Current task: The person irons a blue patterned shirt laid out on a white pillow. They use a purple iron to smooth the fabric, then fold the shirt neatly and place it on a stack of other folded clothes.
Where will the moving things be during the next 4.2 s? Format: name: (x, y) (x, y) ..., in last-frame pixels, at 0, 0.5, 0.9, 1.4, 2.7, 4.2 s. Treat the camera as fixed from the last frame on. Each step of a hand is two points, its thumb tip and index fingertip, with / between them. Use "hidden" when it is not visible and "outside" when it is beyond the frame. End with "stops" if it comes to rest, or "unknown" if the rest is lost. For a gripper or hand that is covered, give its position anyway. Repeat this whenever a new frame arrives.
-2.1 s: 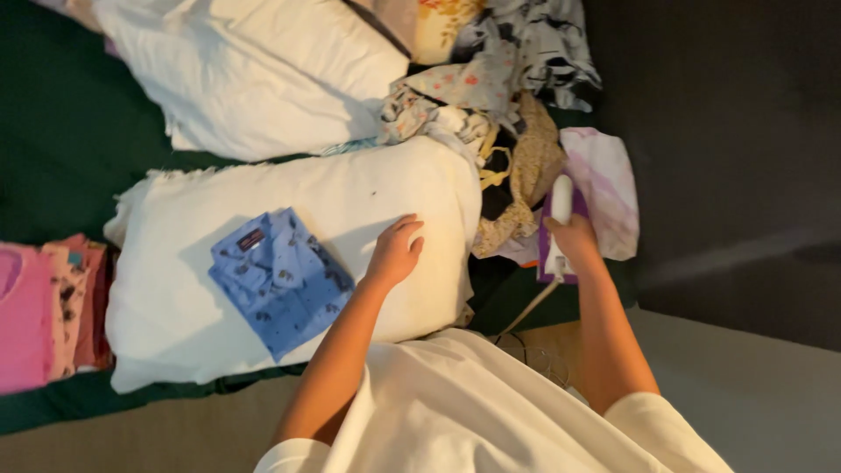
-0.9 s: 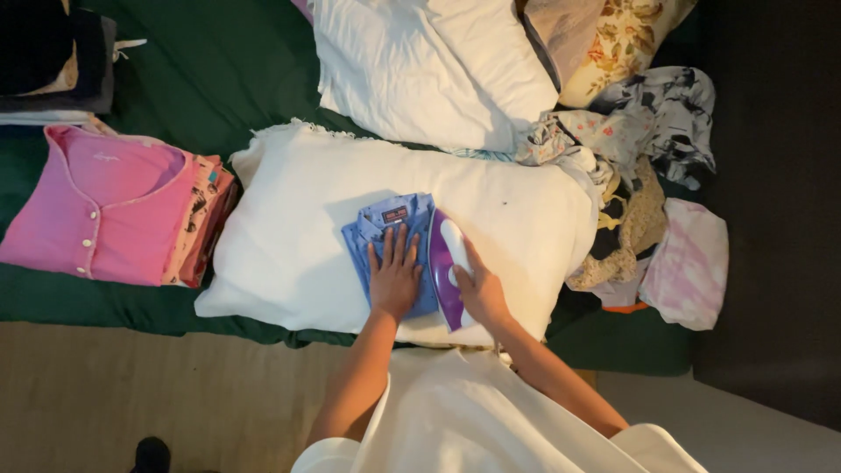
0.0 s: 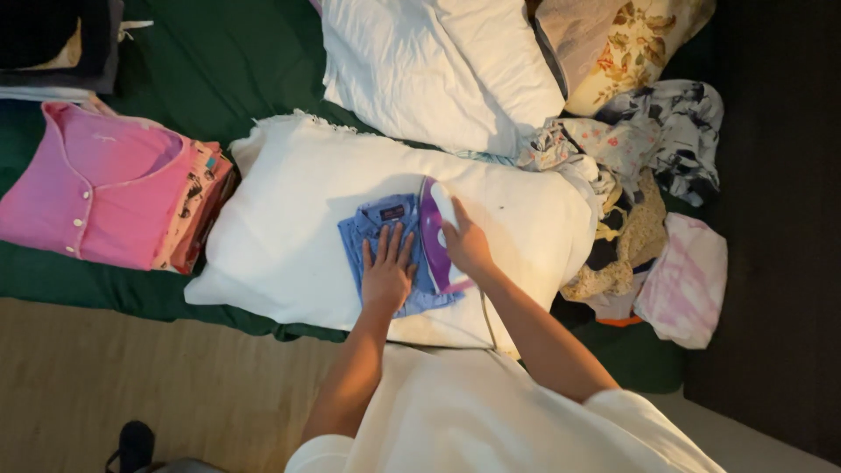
purple and white iron: (442, 238) (444, 239) (475, 299) (464, 277) (426, 236) (420, 243)
folded blue patterned shirt: (396, 258) (396, 258) (396, 258) (390, 260) (394, 271) (390, 274)
left hand: (413, 266)/(411, 235) (415, 269)/(412, 237) (416, 262)/(413, 233) (413, 226)/(408, 211) (391, 208)/(397, 205) (365, 206)/(394, 206)
right hand: (446, 223)/(454, 199) (449, 224)/(457, 201) (480, 292)/(483, 263) (469, 284)/(477, 249) (440, 221)/(451, 203) (430, 233)/(448, 217)

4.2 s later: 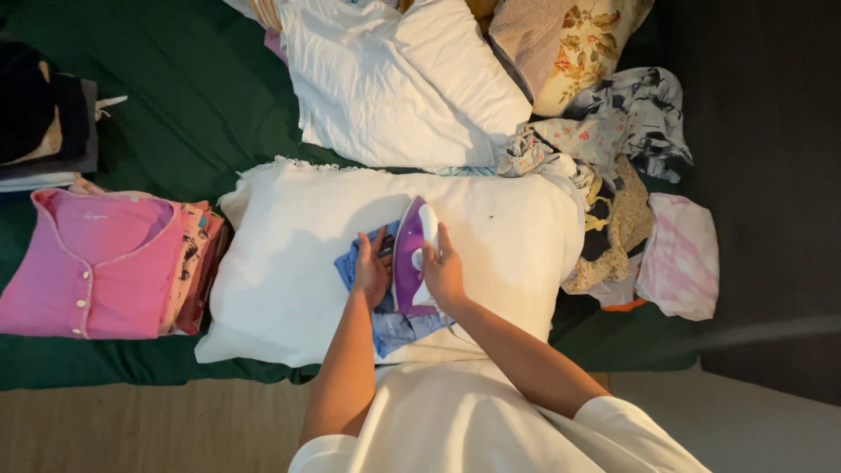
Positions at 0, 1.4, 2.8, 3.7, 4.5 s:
purple and white iron: (418, 258) (430, 256) (481, 300) (398, 304) (446, 346)
folded blue patterned shirt: (393, 293) (397, 288) (399, 288) (425, 282) (431, 289)
left hand: (358, 232)/(385, 226) (407, 252)/(400, 243) (349, 273)/(346, 261) (411, 347)/(400, 339) (411, 359)/(399, 352)
right hand: (426, 246)/(440, 227) (428, 244)/(433, 215) (479, 296)/(486, 263) (393, 309)/(385, 276) (446, 367)/(426, 340)

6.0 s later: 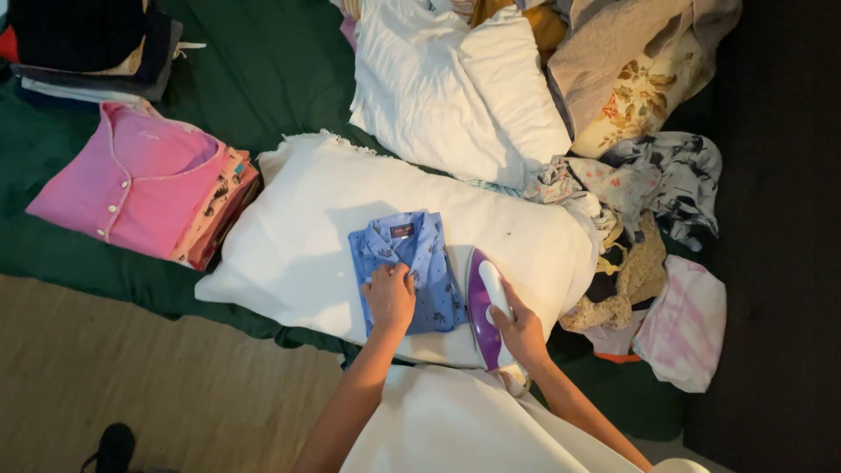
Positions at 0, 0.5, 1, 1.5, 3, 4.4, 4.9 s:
purple and white iron: (490, 310) (492, 312) (412, 275) (405, 261) (426, 236) (460, 262) (456, 186)
left hand: (410, 278)/(407, 277) (417, 275)/(407, 257) (380, 239)/(358, 233) (375, 240)/(370, 240) (403, 290)/(394, 255) (402, 285)/(397, 248) (400, 264)/(382, 265)
right hand: (493, 310)/(502, 281) (500, 309)/(509, 281) (417, 278)/(418, 242) (394, 255)/(396, 224) (429, 219)/(442, 202) (465, 248)/(464, 223) (469, 205)/(464, 172)

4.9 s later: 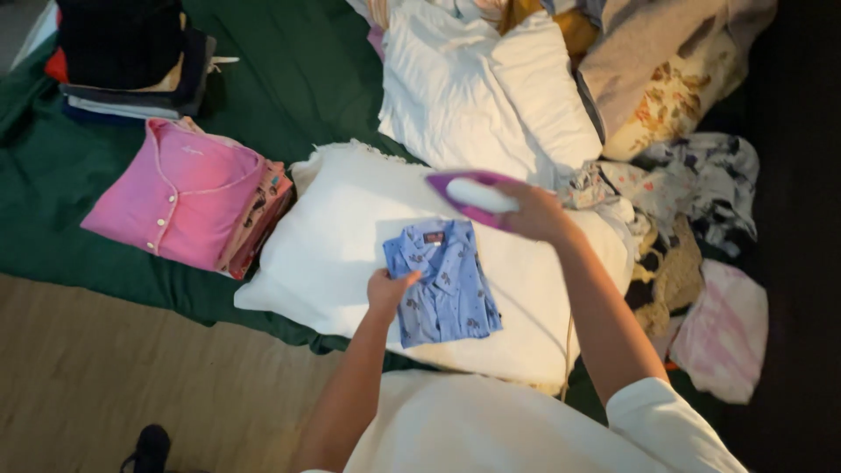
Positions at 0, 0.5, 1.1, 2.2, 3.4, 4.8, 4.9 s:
purple and white iron: (482, 198) (448, 239) (437, 243) (463, 277) (514, 351) (570, 316) (602, 311)
folded blue patterned shirt: (442, 284) (448, 302) (445, 306) (437, 280) (431, 273) stops
left hand: (423, 276)/(405, 277) (422, 289)/(405, 287) (420, 294)/(405, 293) (438, 307)/(429, 313) (404, 303)/(409, 307) (453, 293)/(422, 297) (442, 299)/(422, 304)
right hand: (496, 218)/(490, 184) (462, 239)/(437, 223) (449, 246)/(429, 231) (462, 252)/(461, 266) (512, 339)/(510, 348) (586, 296)/(581, 309) (617, 299)/(612, 307)

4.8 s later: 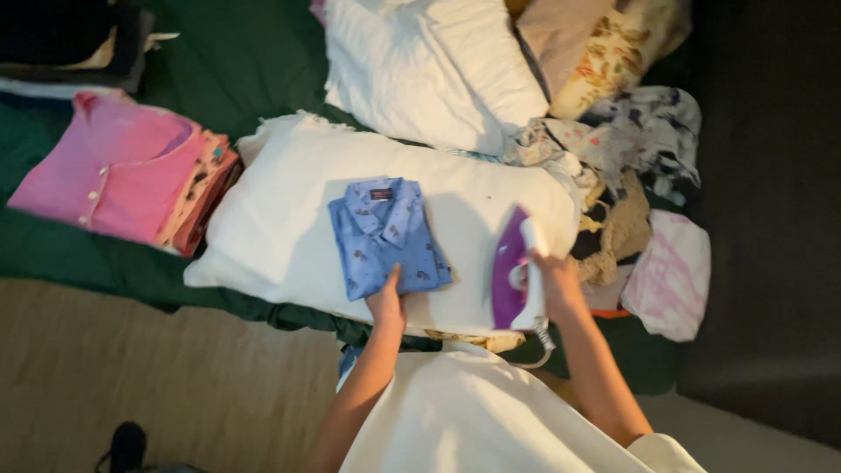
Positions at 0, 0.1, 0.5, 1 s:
purple and white iron: (518, 272) (550, 266) (602, 311) (665, 308)
folded blue patterned shirt: (389, 240) (387, 239) (396, 238) (418, 242)
left hand: (403, 257)/(376, 264) (395, 265)/(378, 272) (401, 269)/(395, 270) (414, 280)/(415, 269)
right hand: (532, 252)/(529, 265) (563, 253)/(559, 262) (596, 301)/(598, 304) (631, 297)/(660, 293)

